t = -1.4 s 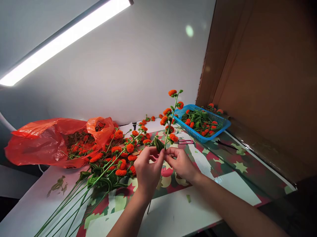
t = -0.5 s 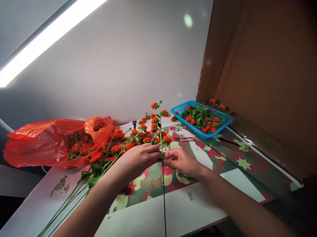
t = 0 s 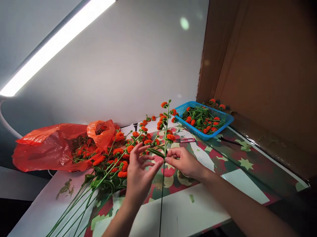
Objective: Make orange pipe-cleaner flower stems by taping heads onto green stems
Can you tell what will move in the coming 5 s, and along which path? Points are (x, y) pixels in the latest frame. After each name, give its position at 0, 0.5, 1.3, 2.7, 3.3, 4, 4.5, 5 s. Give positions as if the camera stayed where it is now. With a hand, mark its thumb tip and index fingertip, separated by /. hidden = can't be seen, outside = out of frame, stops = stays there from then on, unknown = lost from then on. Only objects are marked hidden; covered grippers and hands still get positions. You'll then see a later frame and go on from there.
orange pipe-cleaner flower stem with green leaves: (165, 145) (167, 140) (170, 137) (158, 144) (155, 151) (162, 139) (160, 136) (163, 136)
left hand: (161, 159)/(155, 150) (167, 159)/(165, 159) (167, 160)/(168, 164) (153, 155)/(154, 154) (163, 156)/(162, 160) (166, 159)/(165, 156) (171, 151)/(171, 153) (169, 152)/(170, 152)
right hand: (163, 159)/(167, 163) (167, 155)/(169, 160) (166, 156)/(168, 158) (167, 165)/(168, 166) (166, 166)/(172, 172) (170, 156)/(173, 163) (172, 154)/(173, 162) (168, 155)/(168, 161)

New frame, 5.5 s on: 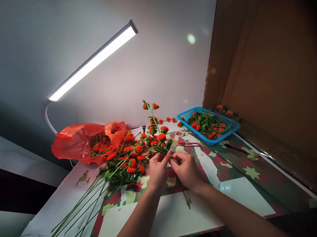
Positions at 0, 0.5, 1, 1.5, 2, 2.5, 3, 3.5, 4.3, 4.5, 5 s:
orange pipe-cleaner flower stem with green leaves: (163, 143) (164, 145) (165, 139) (159, 142) (163, 145) (169, 145) (166, 144) (159, 144) (158, 144) (158, 145) (149, 144)
left hand: (173, 152)/(173, 154) (167, 156)/(173, 158) (173, 154)/(177, 148) (171, 154)/(172, 154) (169, 156)/(172, 155) (171, 158)/(172, 154) (170, 157)/(172, 155) (172, 156)/(172, 156) (168, 155)/(168, 156) (167, 154)/(167, 155) (161, 151)/(161, 152)
right hand: (171, 157)/(171, 164) (170, 164)/(168, 165) (172, 156)/(174, 161) (173, 156)/(173, 162) (171, 158)/(174, 165) (173, 158)/(172, 163) (172, 158)/(173, 164) (173, 160)/(173, 165) (173, 159)/(173, 164) (173, 158)/(172, 160) (173, 161)/(169, 157)

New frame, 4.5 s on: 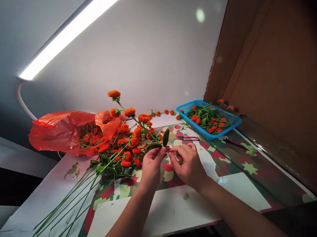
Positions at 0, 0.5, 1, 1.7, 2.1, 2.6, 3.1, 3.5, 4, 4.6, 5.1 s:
orange pipe-cleaner flower stem with green leaves: (156, 138) (146, 136) (146, 131) (166, 138) (162, 138) (166, 139) (166, 138) (153, 137) (155, 137) (155, 136) (157, 134)
left hand: (166, 148)/(165, 149) (159, 144)/(159, 146) (160, 144)/(159, 146) (173, 153)/(170, 156) (169, 150)/(167, 153) (174, 154)/(172, 156) (173, 152)/(170, 155) (167, 147)/(165, 151) (166, 148)/(167, 149) (168, 148)/(171, 146) (167, 148)/(168, 147)
right hand: (172, 153)/(170, 155) (172, 155)/(168, 151) (182, 141)/(182, 144) (176, 142)/(176, 138) (177, 141)/(180, 134) (175, 143)/(175, 142) (177, 141)/(177, 138) (167, 154)/(170, 156) (170, 152)/(170, 159) (170, 151)/(170, 158) (167, 152)/(167, 158)

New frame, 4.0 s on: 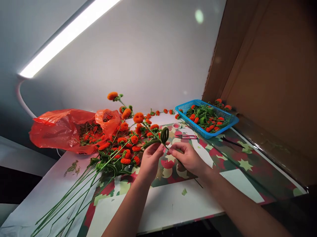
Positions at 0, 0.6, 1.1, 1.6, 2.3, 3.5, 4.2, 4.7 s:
orange pipe-cleaner flower stem with green leaves: (155, 135) (154, 134) (156, 132) (153, 132) (152, 134) (150, 134) stops
roll of green floral tape: (182, 164) (182, 164) (182, 164) (182, 164) (171, 171) stops
left hand: (165, 146)/(166, 147) (166, 146)/(169, 144) (166, 146)/(167, 145) (153, 140)/(152, 140) (156, 139)/(160, 143) (162, 146)/(158, 142) (160, 142)/(159, 143) (162, 142)/(159, 141)

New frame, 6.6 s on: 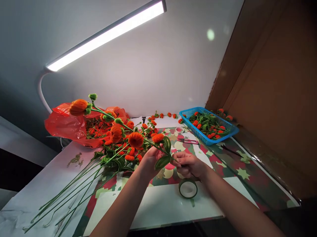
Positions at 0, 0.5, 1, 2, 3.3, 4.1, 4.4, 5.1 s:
orange pipe-cleaner flower stem with green leaves: (151, 144) (148, 150) (149, 150) (157, 135) (160, 132) (161, 133) (165, 135) (171, 130)
roll of green floral tape: (188, 189) (188, 189) (187, 189) (186, 185) (183, 181) (181, 179) (184, 181) (182, 177)
left hand: (165, 142)/(162, 151) (171, 144)/(166, 147) (170, 140)/(171, 140) (168, 153)/(166, 142) (172, 148)/(168, 145) (173, 148)/(171, 147) (172, 147)/(172, 146) (174, 141)/(175, 142)
right hand: (178, 161)/(181, 164) (177, 163)/(179, 167) (176, 164)/(179, 167) (175, 155)/(178, 159) (174, 151)/(177, 155) (173, 150)/(175, 155) (172, 151)/(169, 153) (173, 148)/(173, 154)

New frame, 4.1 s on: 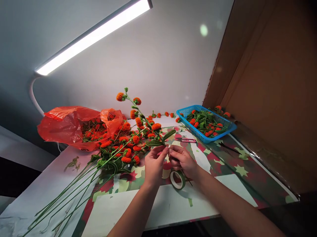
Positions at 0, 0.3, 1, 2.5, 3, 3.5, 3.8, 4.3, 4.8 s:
orange pipe-cleaner flower stem with green leaves: (156, 134) (160, 135) (166, 130) (160, 126) (157, 129) (157, 127) (154, 128) (153, 129) (157, 129)
roll of green floral tape: (177, 179) (180, 181) (178, 177) (169, 169) (169, 170) (169, 170) (169, 169) (167, 170) (173, 172)
left hand: (169, 148)/(167, 147) (167, 147)/(168, 146) (169, 141)/(171, 141) (165, 147)/(167, 143) (164, 147)/(163, 146) (163, 146)/(162, 145) (163, 147)/(160, 145) (161, 144)/(160, 141) (163, 144)/(161, 141)
right hand: (169, 150)/(171, 155) (168, 151)/(165, 153) (168, 148)/(169, 154) (162, 155)/(164, 158) (163, 155)/(166, 159) (163, 156)/(164, 156) (163, 155)/(164, 156) (164, 156)/(164, 156) (164, 160)/(162, 158)

